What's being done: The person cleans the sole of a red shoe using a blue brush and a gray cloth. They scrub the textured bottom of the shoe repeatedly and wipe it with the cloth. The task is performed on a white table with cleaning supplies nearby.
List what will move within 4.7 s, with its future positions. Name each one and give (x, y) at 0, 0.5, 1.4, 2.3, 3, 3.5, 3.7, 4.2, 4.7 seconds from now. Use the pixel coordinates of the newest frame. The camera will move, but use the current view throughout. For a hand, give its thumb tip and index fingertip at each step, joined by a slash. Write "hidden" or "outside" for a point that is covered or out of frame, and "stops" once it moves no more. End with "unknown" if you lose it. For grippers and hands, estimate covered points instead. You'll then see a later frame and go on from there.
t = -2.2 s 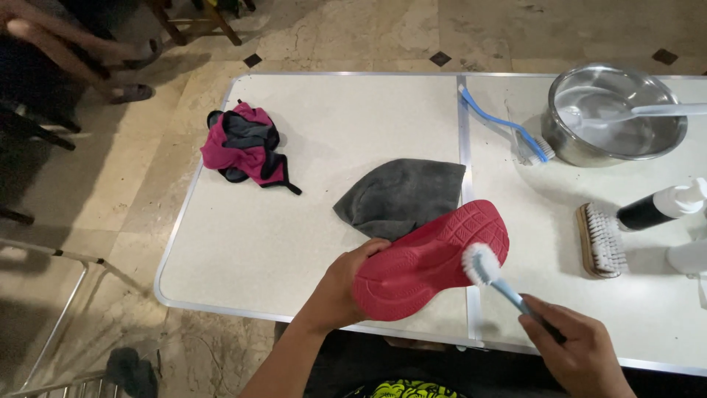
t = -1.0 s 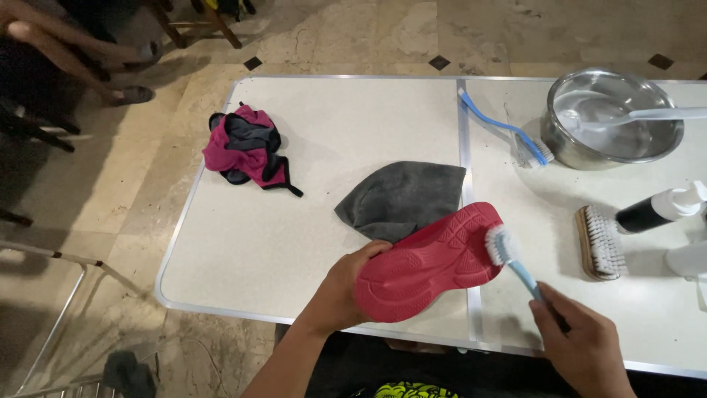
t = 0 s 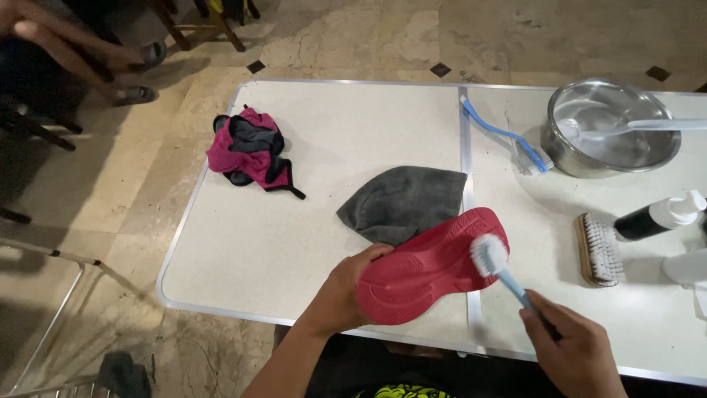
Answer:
light blue brush with round white head: (514, 287) (520, 276) (507, 279) (504, 272) (502, 248) (490, 263) (483, 271) (507, 253) (493, 285)
right hand: (524, 313)/(525, 293) (532, 309)/(532, 290) (523, 306)/(524, 285) (517, 300)/(517, 281) (509, 279)/(509, 258) (505, 283)/(501, 263) (498, 292)/(494, 269) (516, 284)/(513, 265) (510, 308)/(509, 286)

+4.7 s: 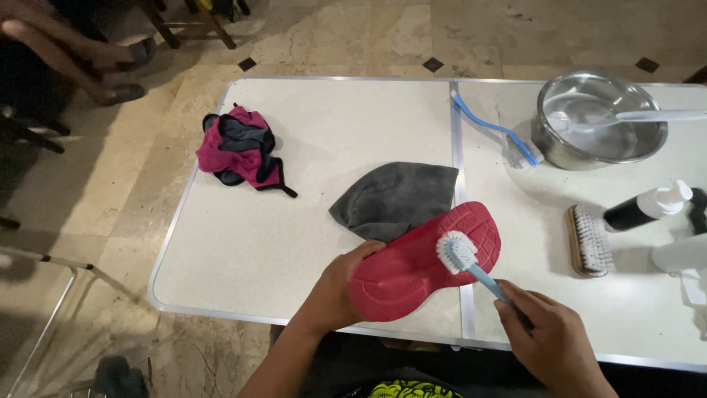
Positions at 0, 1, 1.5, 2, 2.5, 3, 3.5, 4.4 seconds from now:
light blue brush with round white head: (487, 282) (511, 274) (495, 295) (519, 272) (497, 299) (515, 280) (504, 297) (501, 300)
right hand: (504, 304)/(504, 283) (520, 306)/(523, 286) (512, 317)/(512, 295) (525, 305)/(527, 286) (516, 322)/(516, 299) (523, 314)/(527, 293) (521, 321)/(522, 299) (521, 326)/(520, 304)

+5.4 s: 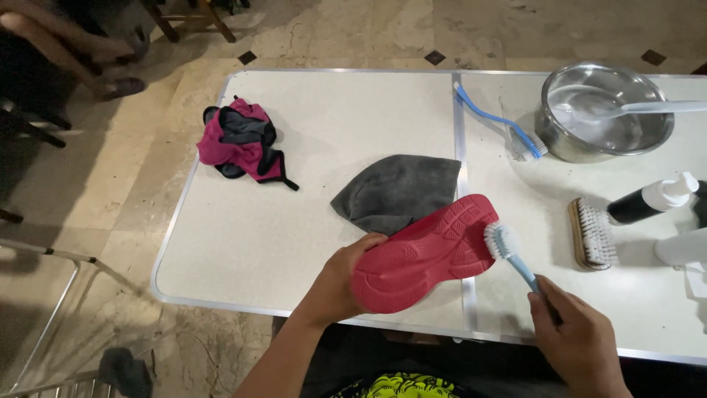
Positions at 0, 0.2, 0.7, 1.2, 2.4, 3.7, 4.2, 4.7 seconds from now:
light blue brush with round white head: (523, 270) (501, 290) (514, 279) (526, 271) (507, 287) (520, 248) (503, 250) (488, 260)
right hand: (530, 306)/(534, 285) (522, 314)/(520, 291) (525, 311)/(524, 289) (534, 306)/(537, 285) (525, 311)/(525, 291) (529, 280)/(527, 261) (519, 277)/(517, 256) (509, 283)/(507, 262)

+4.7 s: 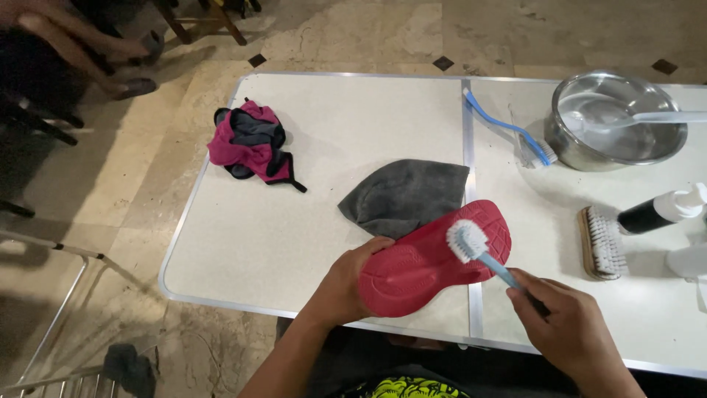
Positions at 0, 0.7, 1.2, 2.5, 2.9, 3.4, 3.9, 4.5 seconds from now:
light blue brush with round white head: (496, 266) (517, 242) (493, 254) (502, 232) (488, 250) (513, 259) (534, 265) (538, 279)
right hand: (517, 291)/(515, 270) (525, 273)/(523, 260) (516, 276)/(509, 255) (513, 261)/(512, 237) (510, 267)/(504, 244) (525, 285)/(521, 266) (544, 297)/(546, 277) (549, 313)/(552, 294)

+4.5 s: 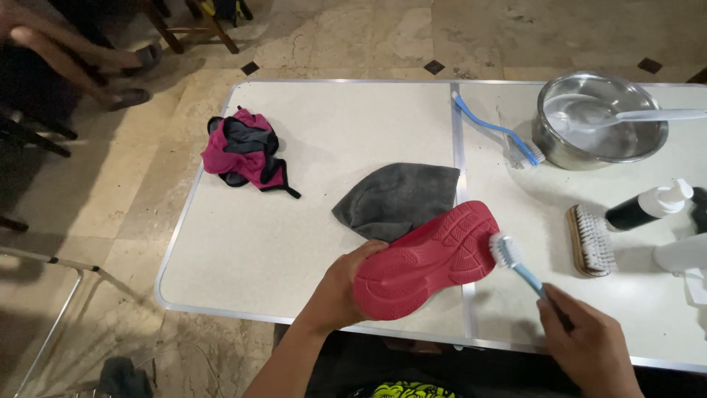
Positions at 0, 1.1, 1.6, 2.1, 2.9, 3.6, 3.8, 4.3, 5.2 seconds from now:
light blue brush with round white head: (529, 279) (525, 275) (499, 292) (494, 288) (495, 263) (457, 294) (474, 274) (446, 291) (510, 241)
right hand: (541, 313)/(543, 293) (535, 308)/(536, 290) (519, 314)/(517, 293) (510, 311)/(508, 291) (505, 295)/(502, 272) (475, 318)/(467, 293) (488, 304)/(484, 278) (468, 309)/(460, 283) (516, 273)/(514, 250)

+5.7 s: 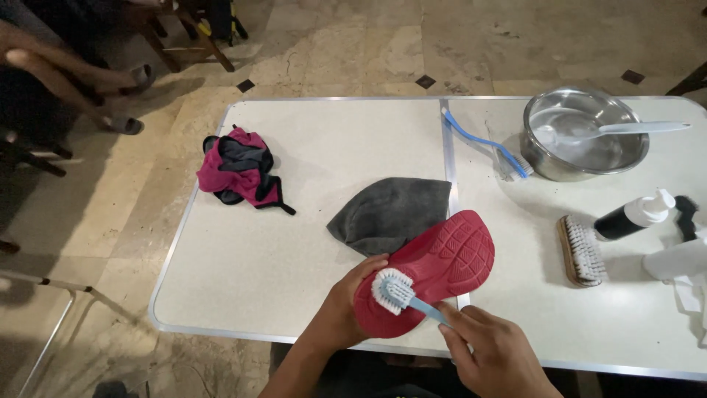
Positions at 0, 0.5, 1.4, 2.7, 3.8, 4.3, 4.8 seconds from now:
light blue brush with round white head: (428, 310) (426, 294) (450, 302) (455, 340) (464, 310) (436, 335) (449, 323)
right hand: (450, 323)/(441, 296) (441, 321)/(435, 289) (470, 332)/(455, 301) (475, 360)/(468, 329) (474, 341)/(467, 311) (458, 352)/(446, 320) (461, 347)/(454, 317)

